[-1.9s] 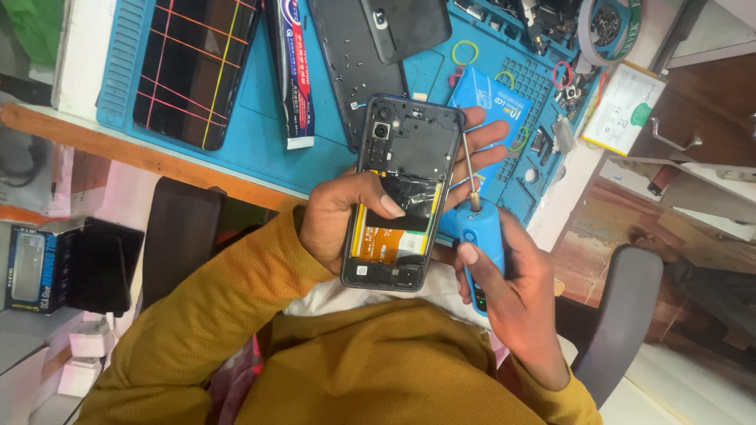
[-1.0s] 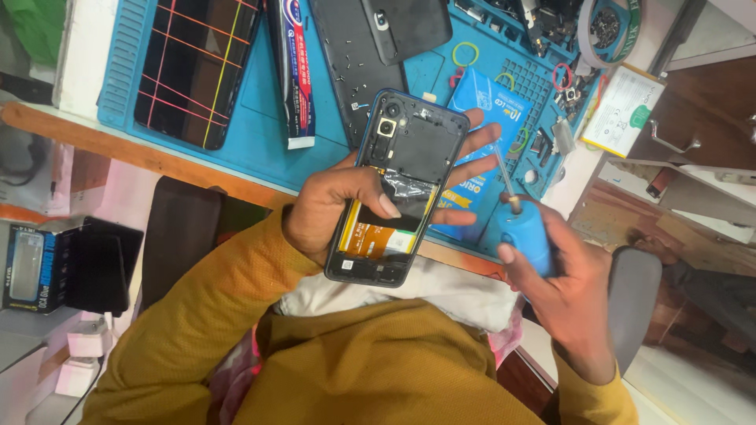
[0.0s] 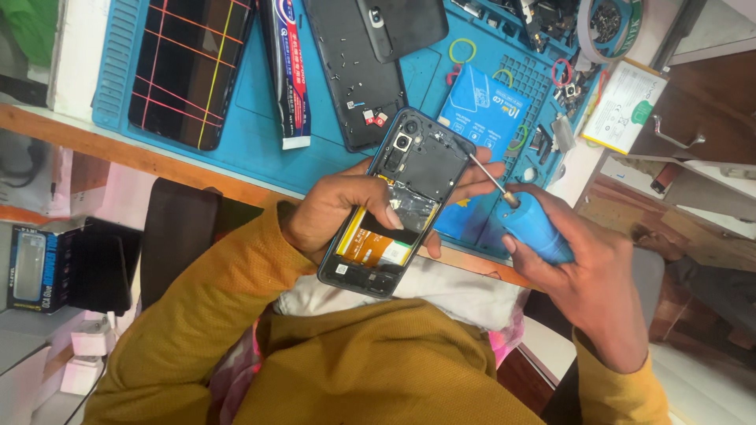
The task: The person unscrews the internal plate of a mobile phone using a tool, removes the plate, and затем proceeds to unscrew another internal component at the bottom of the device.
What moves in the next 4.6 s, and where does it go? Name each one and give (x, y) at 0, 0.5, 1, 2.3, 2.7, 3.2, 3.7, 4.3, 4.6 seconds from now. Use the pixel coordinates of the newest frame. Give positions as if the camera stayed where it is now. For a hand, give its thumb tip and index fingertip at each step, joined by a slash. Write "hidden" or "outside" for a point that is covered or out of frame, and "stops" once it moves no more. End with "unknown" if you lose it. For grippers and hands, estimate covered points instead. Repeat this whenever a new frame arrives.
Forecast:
black smartphone with exposed internals: (396, 202) (393, 199) (394, 199) (397, 203) (394, 204) (389, 195) (392, 204) (391, 203) (371, 168)
blue electric rotary tool with metal shaft: (534, 227) (541, 227) (536, 228) (545, 237) (515, 234) (521, 234) (535, 226) (534, 226) (507, 259)
left hand: (384, 211)/(478, 154) (382, 206)/(476, 156) (382, 200)/(477, 152) (394, 222)/(477, 128) (390, 216)/(476, 137) (383, 211)/(467, 124) (386, 216)/(475, 131) (386, 213)/(469, 131) (382, 159)/(410, 50)
right hand: (507, 239)/(521, 191) (514, 241)/(530, 192) (510, 239)/(522, 193) (519, 247)/(534, 197) (490, 247)/(500, 199) (498, 246)/(511, 199) (505, 232)/(525, 181) (508, 234)/(524, 189) (491, 266)/(484, 226)

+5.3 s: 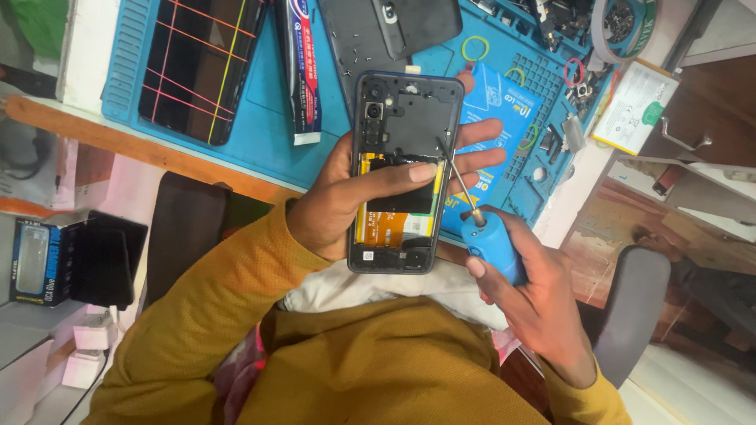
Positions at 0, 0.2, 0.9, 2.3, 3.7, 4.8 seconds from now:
black smartphone with exposed internals: (402, 172) (404, 174) (394, 160) (397, 171) (353, 156) (437, 223)
blue electric rotary tool with metal shaft: (493, 246) (495, 242) (485, 263) (473, 259) (435, 263) (596, 226)
left hand: (429, 171)/(460, 84) (430, 172)/(464, 87) (421, 162)/(438, 67) (437, 169)/(442, 99) (375, 143)/(408, 154) (479, 241)/(488, 246)
right hand: (472, 262)/(476, 216) (471, 257)/(479, 212) (470, 260)/(465, 216) (457, 254)/(451, 238) (412, 270)/(427, 215) (522, 234)/(560, 210)

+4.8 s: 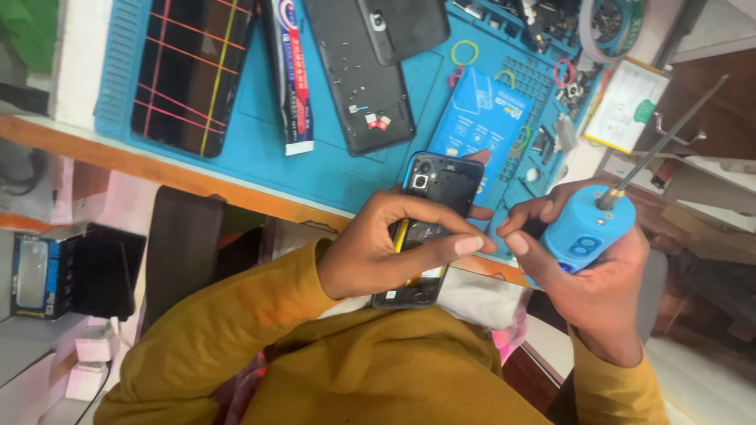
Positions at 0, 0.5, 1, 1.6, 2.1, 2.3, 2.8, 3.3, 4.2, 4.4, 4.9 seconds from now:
black smartphone with exposed internals: (426, 230) (421, 222) (353, 159) (306, 134) (326, 148) (347, 161) (387, 194) (374, 181) (380, 180) (374, 179) (372, 178)
blue electric rotary tool with metal shaft: (586, 229) (603, 225) (520, 249) (468, 244) (441, 255) (499, 202) (533, 177) outside (466, 268) (467, 267) (450, 267)
left hand: (468, 248)/(478, 252) (457, 227)/(471, 233) (369, 145)/(347, 43) (333, 126)/(324, 36) (367, 152)/(361, 69) (363, 145)/(384, 81) (395, 163)/(432, 118) (401, 160)/(417, 95) (413, 176)/(420, 113) (408, 172)/(415, 102) (405, 169)/(411, 108)
right hand: (513, 238)/(549, 214) (529, 226)/(570, 209) (509, 252)/(509, 178) (438, 250)/(444, 192) (422, 259)/(430, 187) (446, 205)/(490, 156) (482, 175)/(526, 138) outside (443, 271)/(454, 192) (445, 270)/(455, 191) (426, 266)/(438, 186)

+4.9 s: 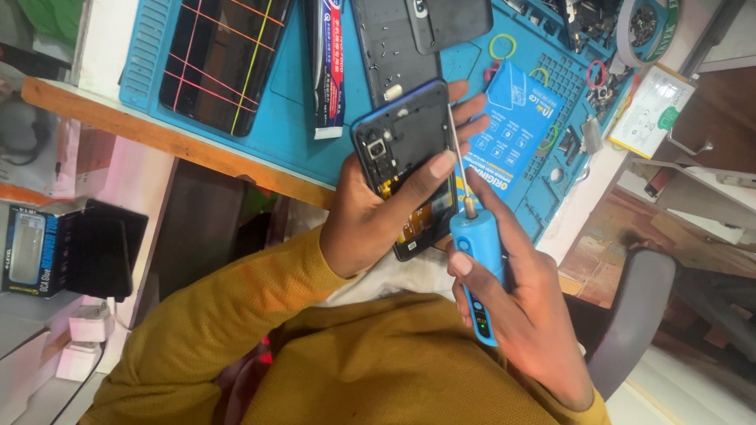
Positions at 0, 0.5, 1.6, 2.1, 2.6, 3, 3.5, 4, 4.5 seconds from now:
blue electric rotary tool with metal shaft: (478, 264) (477, 257) (480, 268) (481, 278) (469, 263) (470, 274) (461, 272) (470, 279) (464, 274)
left hand: (448, 162)/(454, 99) (446, 167)/(452, 105) (438, 162)/(441, 99) (433, 156)/(430, 92) (432, 158)/(428, 101) (421, 153)/(421, 103) (424, 164)/(441, 120) (421, 158)/(425, 118) (446, 189)/(426, 125)
right hand: (455, 262)/(469, 181) (449, 257)/(476, 174) (455, 274)/(492, 197) (456, 285)/(493, 211) (443, 267)/(484, 194) (445, 279)/(485, 209) (437, 274)/(481, 204) (443, 283)/(487, 211) (438, 278)/(483, 207)

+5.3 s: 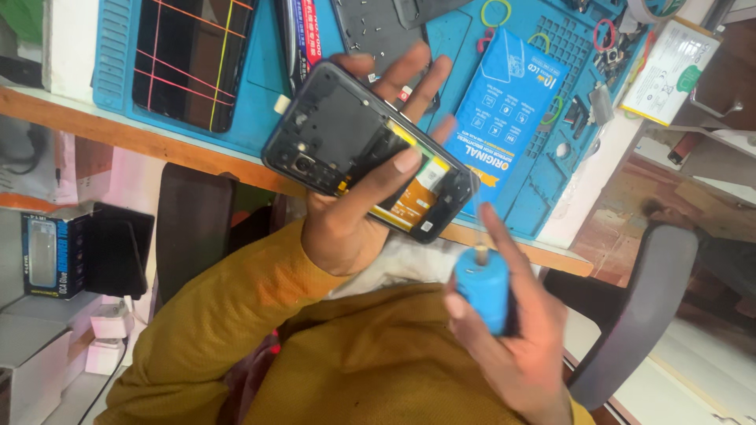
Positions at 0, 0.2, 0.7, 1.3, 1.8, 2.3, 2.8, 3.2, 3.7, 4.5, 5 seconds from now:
blue electric rotary tool with metal shaft: (482, 287) (509, 271) (496, 275) (494, 263) (497, 258) (512, 257) (511, 265) (497, 263) (502, 269) (518, 267) (523, 268)
left hand: (412, 163)/(371, 72) (411, 157)/(366, 56) (412, 159)/(368, 63) (422, 167)/(387, 78) (428, 173)/(400, 76) (428, 167)/(405, 77) (421, 164)/(388, 70) (423, 166)/(390, 70) (419, 162)/(385, 66) (421, 163)/(389, 62) (425, 165)/(398, 68)
right hand: (452, 295)/(494, 211) (478, 278)/(518, 202) (466, 281)/(497, 205) (466, 274)/(493, 196) (470, 268)/(498, 194) (488, 271)/(507, 193) (488, 279)/(508, 205) (473, 273)/(494, 199) (475, 278)/(501, 205) (493, 279)/(513, 205) (495, 278)/(517, 204)

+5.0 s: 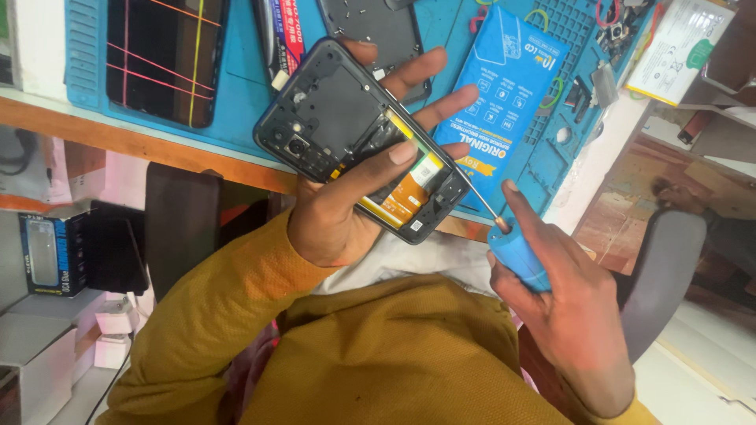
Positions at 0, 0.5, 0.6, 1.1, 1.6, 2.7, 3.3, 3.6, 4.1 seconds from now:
black smartphone with exposed internals: (360, 141) (365, 150) (364, 150) (325, 142) (325, 143) (331, 137) (333, 139) (325, 142) (308, 176)
blue electric rotary tool with metal shaft: (520, 254) (519, 229) (511, 222) (514, 234) (504, 248) (498, 258) (481, 264) (475, 266) (458, 275)
left hand: (409, 149)/(376, 45) (393, 155)/(391, 45) (396, 164)/(385, 43) (430, 180)/(442, 103) (422, 172)/(365, 87) (422, 169)/(366, 81) (421, 170)/(364, 98) (418, 168)/(354, 88) (441, 181)/(384, 80)
right hand: (492, 265)/(512, 187) (463, 234)/(515, 168) (459, 222)/(512, 159) (485, 242)/(501, 172) (478, 263)/(491, 193) (472, 271)/(489, 198) (454, 270)/(480, 199) (453, 273)/(476, 206) (438, 277)/(455, 204)

